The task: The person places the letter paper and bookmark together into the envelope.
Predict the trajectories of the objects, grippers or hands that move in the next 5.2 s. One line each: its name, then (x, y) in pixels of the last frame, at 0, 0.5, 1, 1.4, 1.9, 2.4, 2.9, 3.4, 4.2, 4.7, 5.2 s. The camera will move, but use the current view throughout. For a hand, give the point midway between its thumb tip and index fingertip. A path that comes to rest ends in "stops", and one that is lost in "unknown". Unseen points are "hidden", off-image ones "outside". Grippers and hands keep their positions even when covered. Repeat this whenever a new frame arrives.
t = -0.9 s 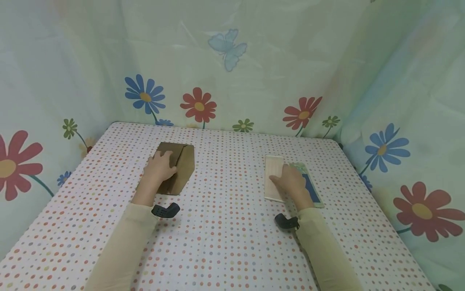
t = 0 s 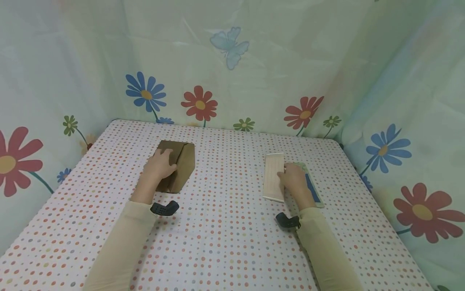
cream folded letter paper: (274, 177) (274, 177) (274, 177) (273, 176) (272, 175) (271, 174) (270, 174) (268, 172) (266, 167) (262, 166) (258, 158)
right hand: (292, 169) (292, 171) (292, 171) (291, 169) (290, 169) (289, 168) (289, 167) (287, 165) (286, 160) (282, 159) (278, 152)

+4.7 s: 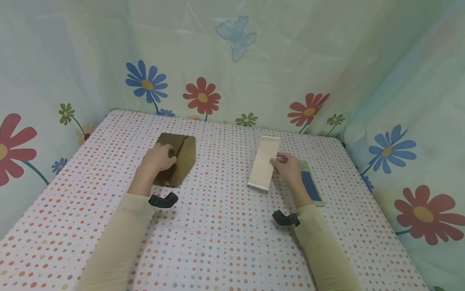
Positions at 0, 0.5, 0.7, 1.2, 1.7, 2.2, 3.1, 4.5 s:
cream folded letter paper: (264, 163) (260, 155) (255, 155) (244, 150) (233, 150) (225, 151) (212, 154) (195, 162)
right hand: (284, 156) (280, 149) (276, 148) (265, 144) (254, 144) (246, 144) (234, 150) (218, 158)

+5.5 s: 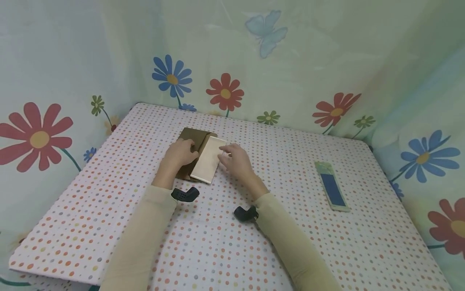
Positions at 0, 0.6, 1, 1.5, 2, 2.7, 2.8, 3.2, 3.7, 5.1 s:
cream folded letter paper: (209, 160) (207, 160) (206, 159) (206, 158) (204, 156) (203, 156) (203, 156) (202, 156) stops
right hand: (229, 153) (219, 171) (218, 170) (214, 177) (212, 174) (213, 176) (212, 176) (210, 177) (209, 177) (255, 145)

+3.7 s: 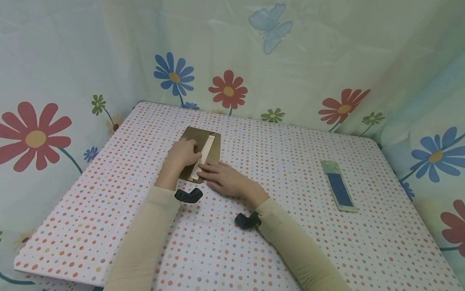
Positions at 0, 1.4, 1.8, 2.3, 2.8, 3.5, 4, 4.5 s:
right hand: (212, 178) (259, 144) (319, 135) unknown

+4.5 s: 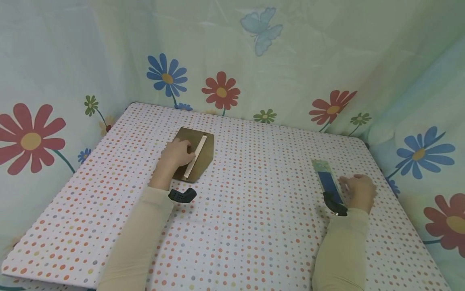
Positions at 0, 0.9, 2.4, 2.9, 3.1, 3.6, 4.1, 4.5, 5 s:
blue and green bookmark: (328, 184) (326, 182) (304, 172) (303, 173) (302, 173) (296, 172) (293, 171) (292, 169) (289, 165)
right hand: (359, 178) (341, 176) (324, 165) (322, 166) (320, 165) (317, 161) (315, 159) (314, 157) (312, 154)

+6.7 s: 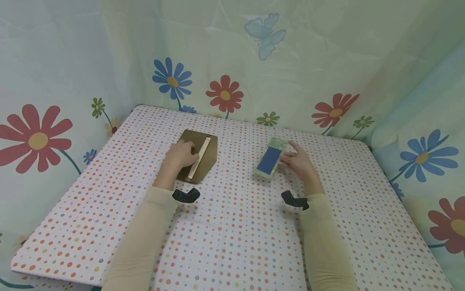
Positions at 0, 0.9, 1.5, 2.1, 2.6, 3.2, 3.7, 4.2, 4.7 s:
blue and green bookmark: (270, 158) (261, 155) (253, 154) (246, 156) (238, 159) (230, 164) (222, 169) stops
right hand: (296, 148) (289, 146) (280, 145) (274, 145) (260, 152) (250, 155) (242, 159) (239, 162) (233, 166)

